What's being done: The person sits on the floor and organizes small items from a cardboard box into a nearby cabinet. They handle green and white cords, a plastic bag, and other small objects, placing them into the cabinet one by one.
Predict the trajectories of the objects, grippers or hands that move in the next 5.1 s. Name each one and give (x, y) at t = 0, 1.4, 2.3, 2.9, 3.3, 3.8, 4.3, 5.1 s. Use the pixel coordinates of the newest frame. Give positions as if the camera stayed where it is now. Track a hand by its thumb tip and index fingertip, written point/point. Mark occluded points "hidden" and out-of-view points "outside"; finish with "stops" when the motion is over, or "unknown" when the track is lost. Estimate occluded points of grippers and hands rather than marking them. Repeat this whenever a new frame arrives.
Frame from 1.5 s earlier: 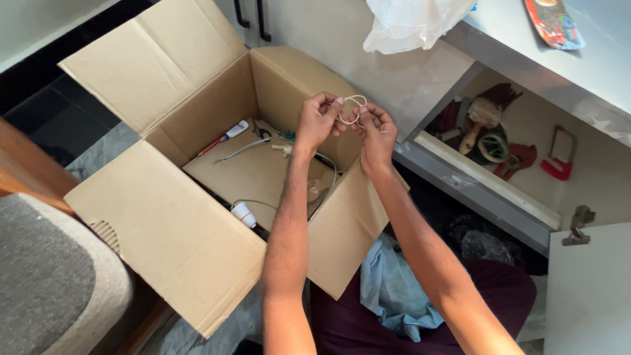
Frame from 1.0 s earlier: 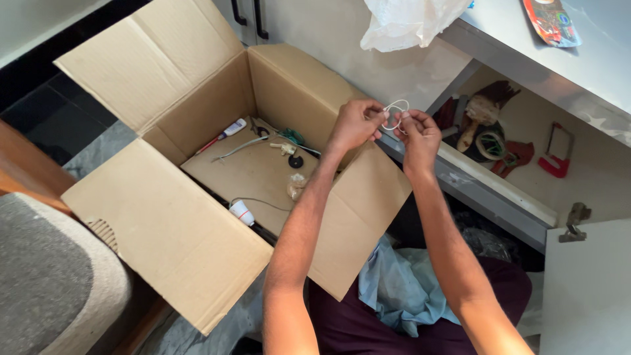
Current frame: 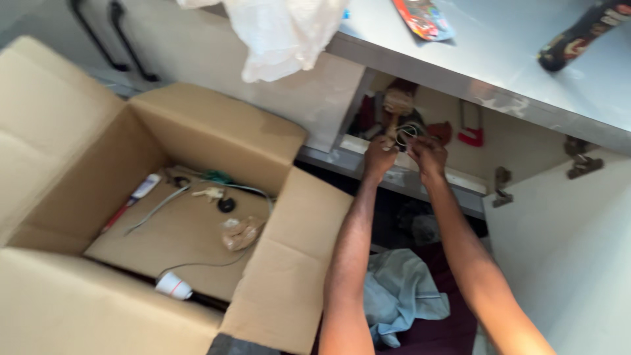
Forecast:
small coiled white cord: (405, 135) (378, 131) (319, 197) stops
grey electrical cable: (195, 181) (195, 181) (195, 181) (195, 181) (214, 185) (201, 186) (180, 204) (156, 205)
left hand: (398, 148)/(388, 139) (378, 131)/(369, 130) (158, 163)/(169, 173) (159, 216)/(148, 210) (161, 210)/(159, 211) (127, 188)/(131, 196) (202, 202)/(197, 195) (219, 202)/(208, 192)
right hand: (413, 139)/(416, 134) (375, 126)/(371, 121) (178, 188)/(170, 182) (194, 228)/(191, 210) (196, 229)/(197, 212) (202, 215)/(185, 187) (211, 216)/(200, 203) (207, 215)/(200, 200)

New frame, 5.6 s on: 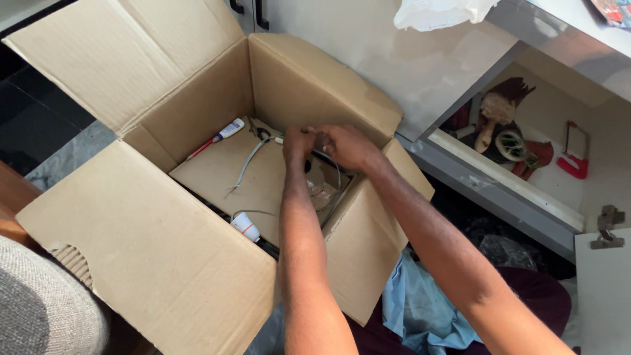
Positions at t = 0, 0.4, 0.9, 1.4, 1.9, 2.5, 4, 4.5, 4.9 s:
long green cord: (297, 133) (300, 133) (312, 120) (333, 93) (265, 102) (298, 94) (336, 157) (346, 106) (260, 111)
left hand: (317, 130)/(314, 128) (325, 153)/(320, 139) (312, 117)/(308, 116) (321, 75)/(325, 79) (200, 66)/(214, 79) (215, 75)/(197, 82) (243, 87)/(193, 69) (325, 75)/(330, 78) (162, 97)/(157, 103)
right hand: (328, 148)/(316, 133) (326, 145)/(318, 134) (331, 135)/(320, 127) (325, 137)/(334, 97) (321, 113)/(326, 123) (382, 84)/(379, 94) (380, 88)/(362, 109) (347, 100)/(348, 109) (340, 105)/(339, 113)

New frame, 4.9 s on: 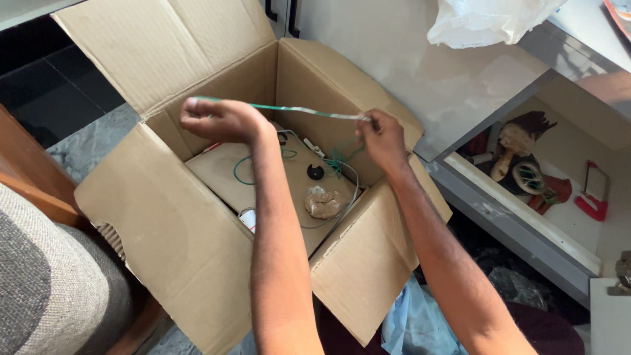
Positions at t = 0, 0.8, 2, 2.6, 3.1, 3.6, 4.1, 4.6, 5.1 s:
long green cord: (291, 108) (346, 95) (353, 120) (354, 117) (365, 139) (376, 115) (367, 96) (366, 131) (355, 112)
left hand: (196, 94)/(191, 99) (320, 55)/(320, 60) (354, 129)/(352, 126) (263, 112)/(263, 112) (310, 140)/(305, 120) (335, 182)/(327, 169) (280, 114)/(282, 118) (245, 112)/(197, 112) (355, 87)/(345, 85)
right hand: (360, 116)/(358, 123) (356, 117)/(351, 119) (394, 102)/(388, 96) (450, 118)/(457, 110) (434, 112)/(437, 107) (447, 63)/(453, 58) (508, 96)/(515, 88) (461, 126)/(466, 118) (382, 102)/(367, 94)

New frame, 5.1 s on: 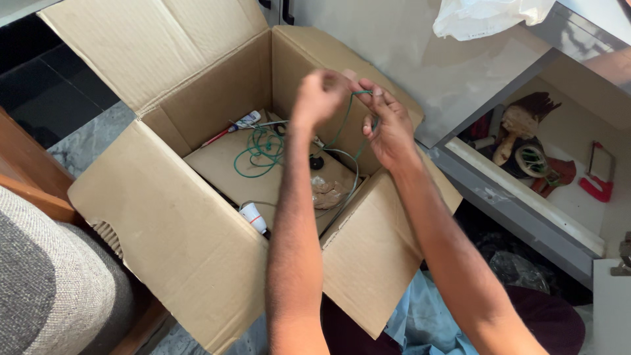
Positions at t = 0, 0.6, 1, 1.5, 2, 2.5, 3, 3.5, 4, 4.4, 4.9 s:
long green cord: (352, 103) (384, 97) (370, 100) (365, 87) (380, 103) (378, 83) (330, 96) (369, 110) (379, 105) (360, 98) (339, 88)
left hand: (350, 77)/(340, 75) (376, 131)/(367, 132) (358, 100)/(352, 104) (351, 83)/(357, 90) (365, 110)/(366, 118) (381, 88)/(391, 78) (323, 68)/(329, 82) (364, 96)/(364, 114) (378, 101)/(373, 122) (365, 80)/(381, 82) (334, 68)/(347, 58)
right hand: (379, 92)/(363, 84) (398, 90)/(389, 74) (382, 105)/(385, 79) (381, 100)/(376, 100) (405, 97)/(398, 97) (363, 118)/(361, 112) (339, 129)/(333, 130) (376, 103)/(369, 112) (388, 96)/(378, 111) (371, 110)/(366, 115) (347, 123)/(341, 121)

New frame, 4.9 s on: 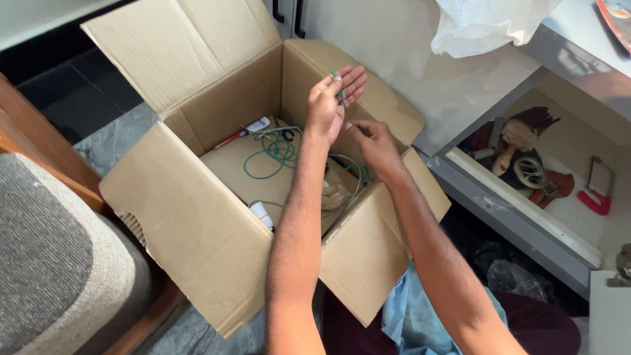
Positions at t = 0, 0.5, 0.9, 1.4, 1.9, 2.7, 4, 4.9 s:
long green cord: (341, 94) (334, 88) (364, 111) (360, 104) (311, 84) (293, 87) (352, 127) (313, 88)
left hand: (337, 75)/(349, 66) (335, 85)/(346, 80) (354, 103)/(358, 120) (365, 89)/(372, 104) (295, 58)/(310, 48) (274, 62)/(289, 52) (362, 113)/(371, 129) (306, 70)/(316, 58)
right hand: (348, 126)/(342, 125) (347, 131)/(339, 134) (382, 110)/(374, 114) (375, 111)/(370, 110) (336, 134)/(324, 139) (323, 161)/(322, 176) (375, 109)/(368, 120) (334, 133)/(332, 147)

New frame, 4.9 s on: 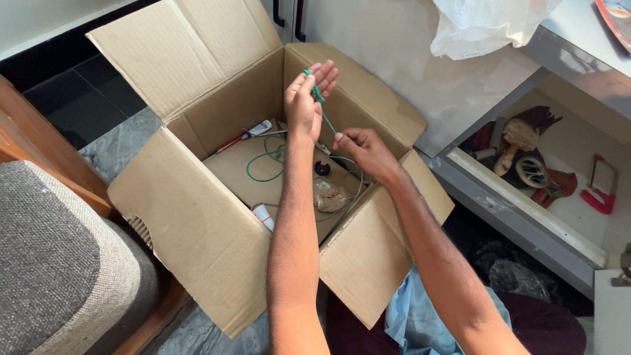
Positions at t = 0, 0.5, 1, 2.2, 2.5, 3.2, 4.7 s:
long green cord: (317, 92) (336, 94) (364, 119) (340, 98) (340, 101) (366, 125) (340, 113)
left hand: (309, 75)/(319, 62) (334, 89)/(347, 89) (360, 111)/(364, 128) (330, 69)/(349, 66) (331, 68)/(351, 73) (367, 98)/(364, 128) (340, 80)/(351, 94)
right hand: (338, 137)/(337, 151) (356, 129)/(350, 138) (378, 112)/(370, 121) (345, 130)/(342, 141) (344, 133)/(340, 140) (366, 116)/(363, 119) (349, 129)/(362, 102)

